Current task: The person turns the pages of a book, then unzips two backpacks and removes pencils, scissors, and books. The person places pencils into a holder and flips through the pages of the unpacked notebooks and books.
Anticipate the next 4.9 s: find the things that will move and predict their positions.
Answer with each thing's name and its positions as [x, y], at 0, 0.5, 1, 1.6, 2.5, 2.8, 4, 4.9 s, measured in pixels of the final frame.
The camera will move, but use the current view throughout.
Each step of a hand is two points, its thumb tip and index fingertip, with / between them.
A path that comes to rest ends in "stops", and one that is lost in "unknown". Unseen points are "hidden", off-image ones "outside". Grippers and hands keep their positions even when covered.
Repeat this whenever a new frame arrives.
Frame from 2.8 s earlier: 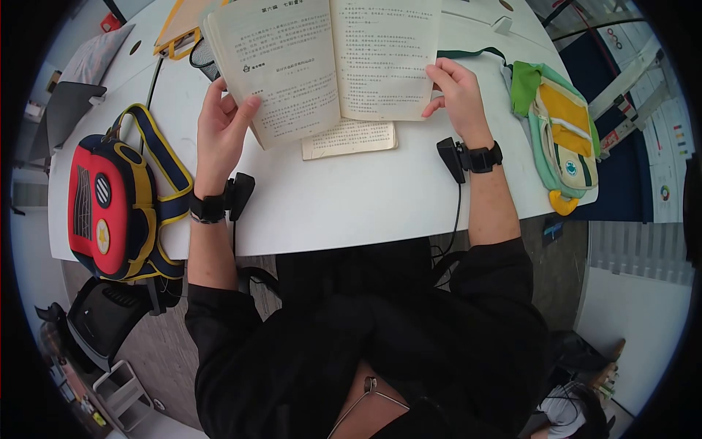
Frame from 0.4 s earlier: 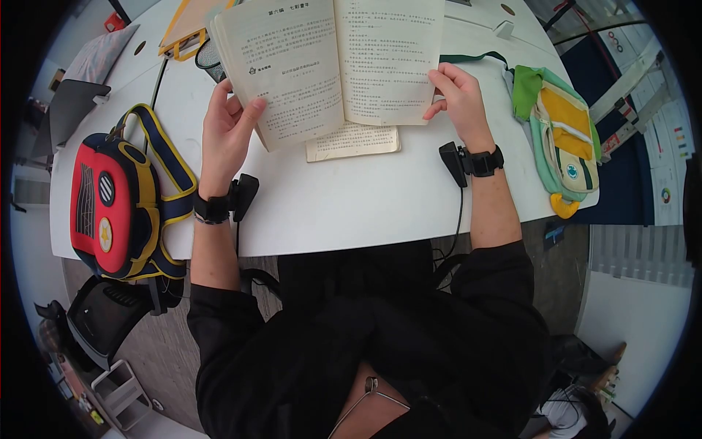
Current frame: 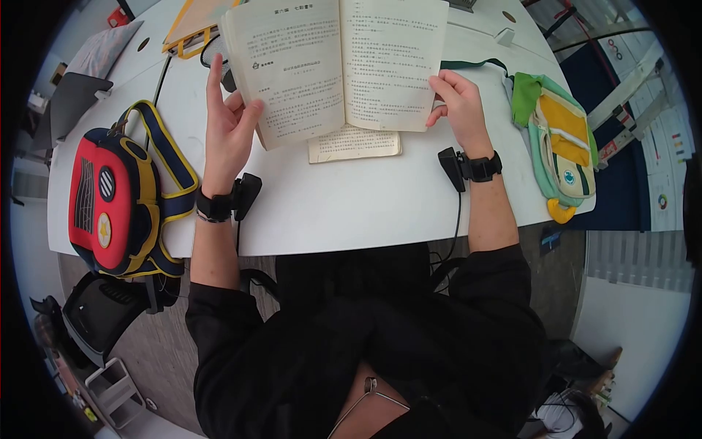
open paperback book with Chinese text: [341, 61] [327, 68] [328, 69] [338, 70] [349, 73] [351, 73] [349, 73] [344, 71]
left hand: [261, 100]/[243, 66] [255, 107]/[267, 84] [246, 88]/[254, 94] [258, 96]/[266, 100] [265, 105]/[273, 110] unknown
right hand: [433, 78]/[423, 85] [401, 91]/[389, 97] [407, 110]/[388, 80] [418, 96]/[436, 31] [433, 75]/[466, 31] [431, 74]/[465, 30] [438, 92]/[428, 82] [420, 93]/[413, 88]

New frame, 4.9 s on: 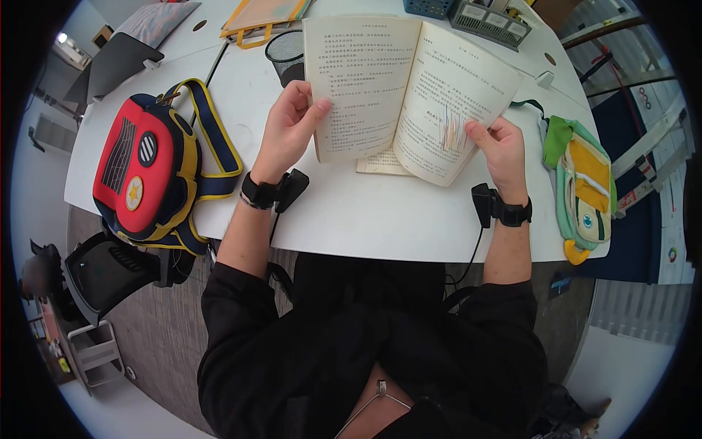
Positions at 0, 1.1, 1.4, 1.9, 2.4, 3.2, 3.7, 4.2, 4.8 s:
open paperback book with Chinese text: [406, 92] [375, 92] [377, 91] [381, 91] [388, 92] [387, 90] [391, 90] [400, 86] [399, 84]
left hand: [327, 99]/[325, 97] [356, 149]/[350, 110] [351, 147]/[353, 124] [350, 137]/[356, 126] [361, 148]/[375, 128] [359, 148]/[368, 115] [350, 130]/[360, 109] [325, 110]/[321, 105] [332, 112]/[318, 91]
right hand: [468, 124]/[462, 118] [389, 156]/[377, 122] [390, 153]/[383, 120] [371, 175]/[380, 128] [374, 168]/[382, 135] [399, 144]/[401, 144] [412, 140]/[415, 127] [449, 120]/[444, 112] [462, 107]/[453, 100]

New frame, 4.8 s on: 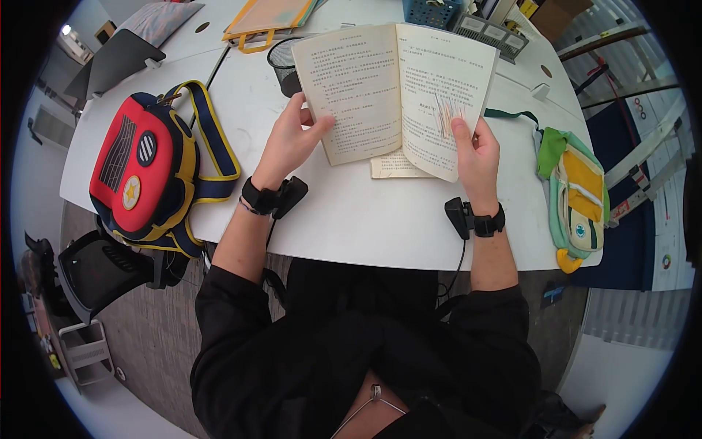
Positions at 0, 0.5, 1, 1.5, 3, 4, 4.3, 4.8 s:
left hand: [332, 120]/[319, 99] [333, 120]/[323, 110] [334, 119]/[327, 107] [333, 119]/[323, 111] [317, 114]/[309, 107] stops
right hand: [459, 119]/[451, 111] [444, 128]/[447, 112] [429, 142]/[428, 130] [445, 149]/[446, 143] [452, 138]/[449, 135] [454, 138]/[447, 140] stops

